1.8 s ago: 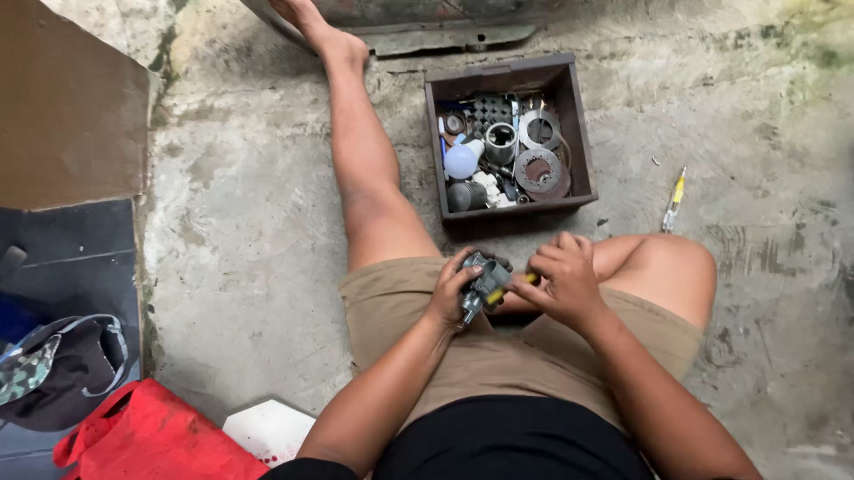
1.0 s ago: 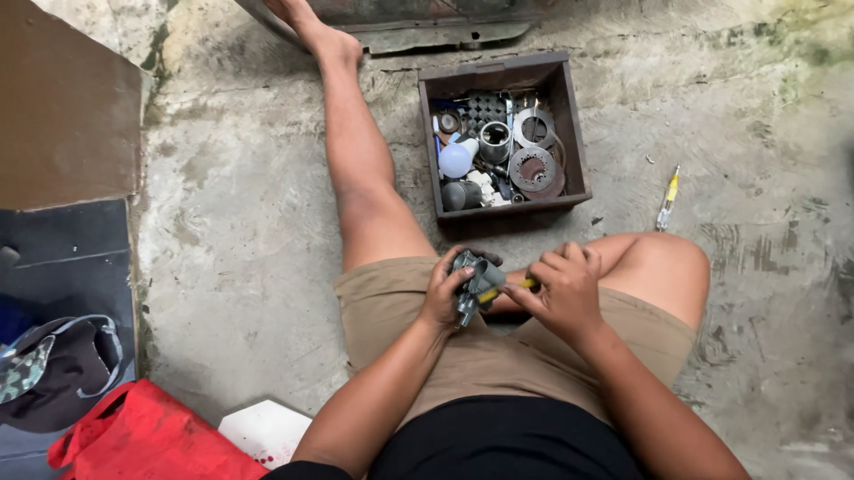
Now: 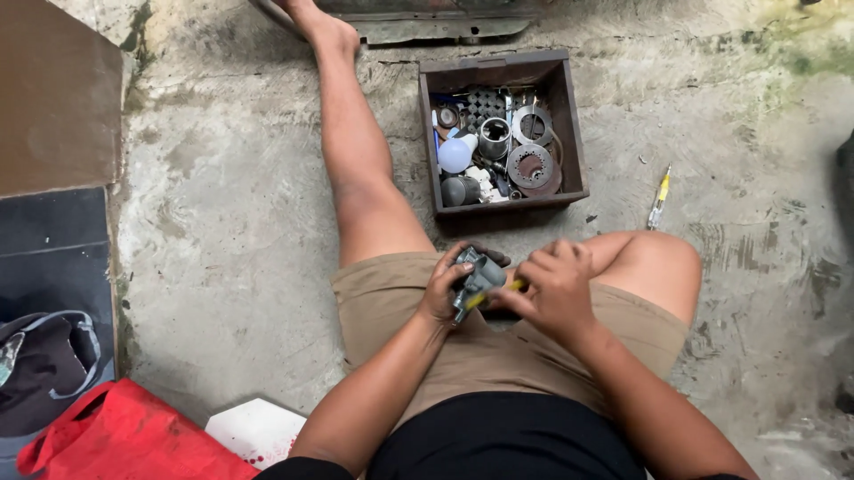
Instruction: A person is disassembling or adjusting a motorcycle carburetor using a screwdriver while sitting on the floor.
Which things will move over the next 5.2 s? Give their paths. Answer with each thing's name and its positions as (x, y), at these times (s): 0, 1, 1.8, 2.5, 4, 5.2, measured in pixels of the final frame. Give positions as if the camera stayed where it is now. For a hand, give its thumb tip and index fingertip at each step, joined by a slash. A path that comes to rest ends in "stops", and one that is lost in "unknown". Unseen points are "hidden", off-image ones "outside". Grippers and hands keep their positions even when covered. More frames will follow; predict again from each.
yellow-handled brush: (504, 289) (508, 281) (532, 273) (541, 265) (530, 250) (510, 269)
left hand: (473, 267)/(483, 241) (457, 245)/(472, 238) (478, 251)/(492, 253) (474, 249)/(485, 245) (468, 242)/(478, 233) (475, 252)/(479, 234)
right hand: (493, 280)/(526, 281) (497, 276)/(528, 270) (507, 267)/(547, 262) (520, 258)/(557, 259) (507, 260)/(529, 256) (493, 272)/(523, 265)

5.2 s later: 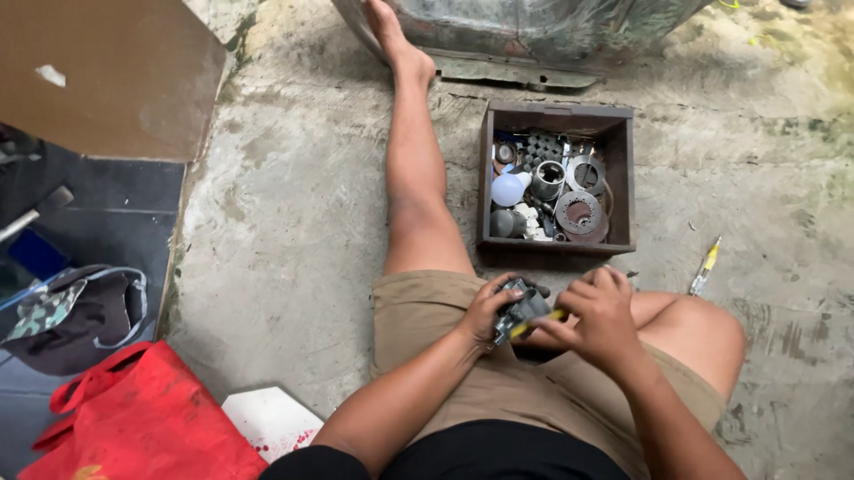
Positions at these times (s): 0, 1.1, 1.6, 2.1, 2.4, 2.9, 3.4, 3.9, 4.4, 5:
yellow-handled brush: (552, 316) (572, 308) (578, 302) (584, 300) (577, 307) (575, 300) (575, 298) (572, 302) (572, 304) (571, 310)
right hand: (536, 315)/(566, 315) (553, 305)/(581, 310) (556, 302)/(584, 309) (560, 304)/(585, 309) (555, 306)/(584, 312) (552, 301)/(580, 305) (553, 302)/(578, 304) (549, 305)/(575, 309) stops

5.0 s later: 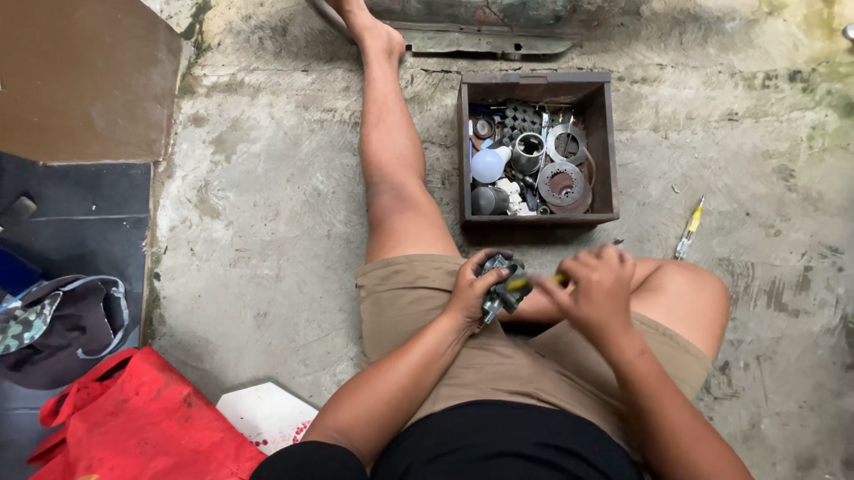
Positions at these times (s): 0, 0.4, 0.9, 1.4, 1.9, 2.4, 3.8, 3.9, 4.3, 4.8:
yellow-handled brush: (555, 279) (554, 277) (550, 275) (548, 281) (544, 290) (544, 292) (518, 260) (520, 256) (523, 269) (520, 267)
left hand: (509, 271)/(509, 252) (510, 269)/(510, 251) (509, 267)/(509, 247) (513, 274)/(514, 252) (513, 274)/(514, 251) (514, 276)/(517, 253) (486, 250)/(489, 247) (488, 249)/(490, 245) (492, 259)/(495, 255) (496, 258)/(505, 252)
right hand: (536, 276)/(563, 280) (535, 280)/(561, 282) (529, 276)/(557, 277) (531, 282)/(558, 283) (528, 287)/(557, 288) (530, 287)/(558, 289) outside outside (695, 476)/(676, 434) (552, 403)/(536, 364)

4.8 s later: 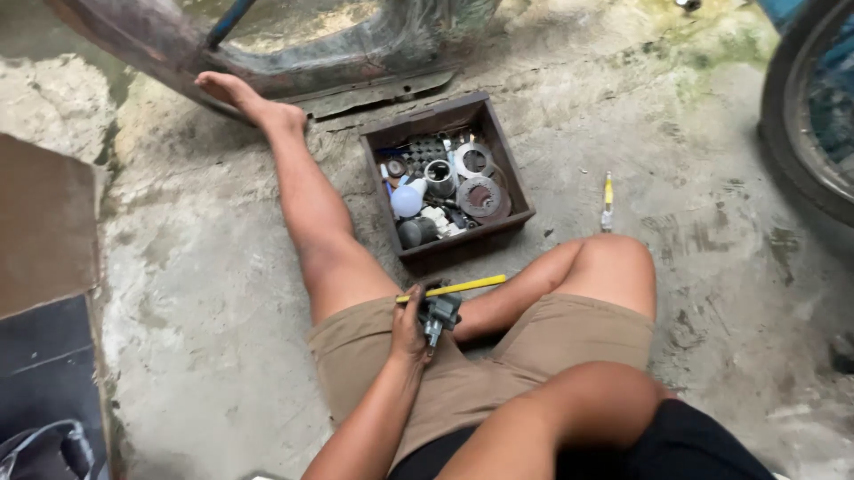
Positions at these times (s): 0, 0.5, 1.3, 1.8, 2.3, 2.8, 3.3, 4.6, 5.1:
grey metal carburetor: (439, 315) (448, 314) (427, 306) stops
yellow-handled brush: (451, 288) (458, 287) (480, 287) (482, 280) (478, 291) (471, 304) stops
left hand: (425, 286)/(435, 278) (442, 290)/(446, 287) (409, 285)/(425, 268) (409, 287)/(428, 274) (409, 286)/(431, 275) (409, 285)/(432, 275) stops
right hand: (470, 407)/(445, 376) (465, 292)/(463, 281) (470, 293)/(483, 288) (464, 293)/(478, 287) (466, 299)/(477, 296) (464, 305)/(478, 298) (472, 298)/(489, 289) (467, 301)/(490, 292) (462, 302)/(485, 292)

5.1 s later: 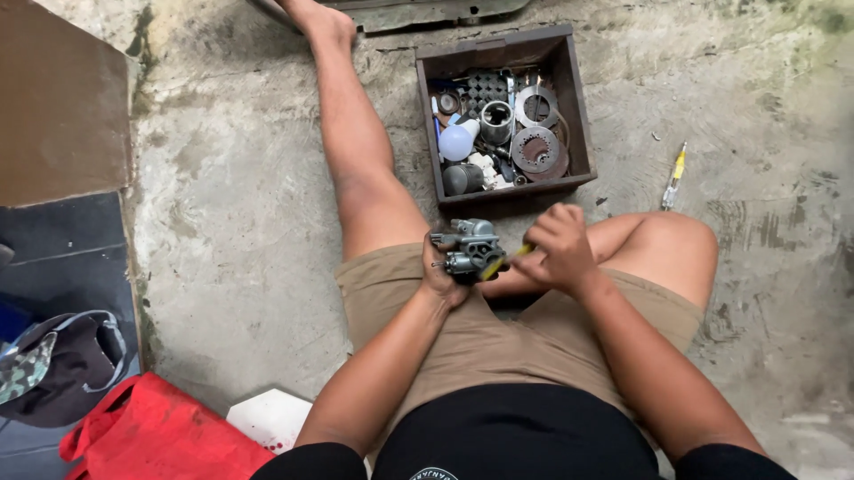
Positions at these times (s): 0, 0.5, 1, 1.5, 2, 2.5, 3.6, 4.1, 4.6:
yellow-handled brush: (518, 253) (511, 252) (511, 249) (500, 258) (518, 261) (526, 259) (518, 225) stops
left hand: (442, 222)/(477, 227) (441, 222)/(477, 228) (446, 221)/(474, 235) (436, 220)/(464, 236) (430, 228)/(466, 227) (431, 228)/(466, 227) (432, 232)/(464, 228) (427, 228)/(457, 224) (425, 231)/(454, 226)
right hand: (506, 254)/(532, 246) (498, 248)/(528, 243) (498, 248)/(528, 241) (488, 256)/(518, 245) (506, 258)/(534, 252) (512, 257)/(542, 252) (522, 150)/(535, 144) (536, 147)/(555, 144) (538, 136)/(544, 137)

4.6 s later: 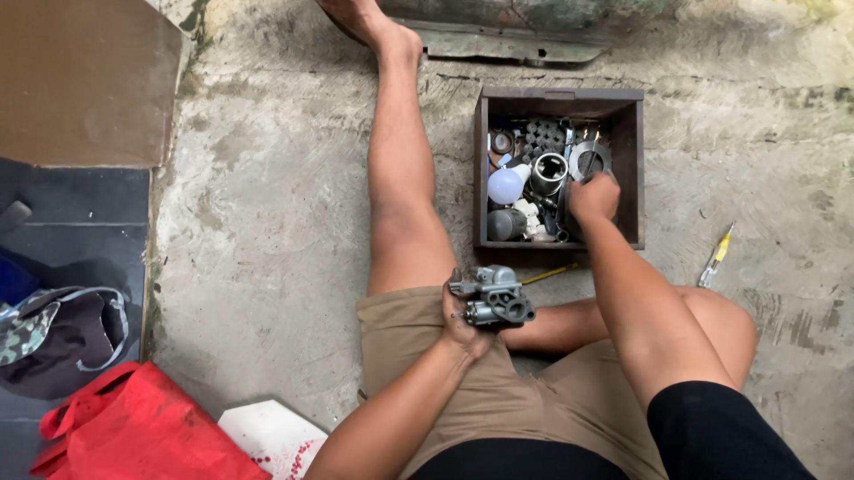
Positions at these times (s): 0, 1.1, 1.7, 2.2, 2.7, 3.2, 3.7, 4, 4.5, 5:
grey metal carburetor: (492, 297) (504, 303) (510, 305) (515, 319) (520, 327) (537, 357) (538, 354) (541, 351) (536, 347) (534, 340)
thin metal pick tool: (591, 163) (569, 341) (573, 342) (564, 326) (558, 326) (570, 326) (569, 319) (569, 317) hidden hidden
left hand: (457, 274)/(487, 272) (469, 274)/(500, 276) (478, 274)/(506, 278) (506, 316)/(523, 270) (512, 323)/(528, 275) (553, 371)/(557, 328) (553, 361)/(556, 324) (552, 364)/(556, 326) (551, 354)/(550, 317) (547, 351)/(547, 308)
right hand: (579, 182)/(583, 184) (555, 331)/(559, 334) (564, 337)/(566, 340) (566, 332)/(563, 333) (563, 331)/(555, 325) (562, 324)/(564, 320) (565, 321)/(561, 316) (568, 319)/(560, 313) (564, 319)/(556, 316) (558, 318)/(555, 316)

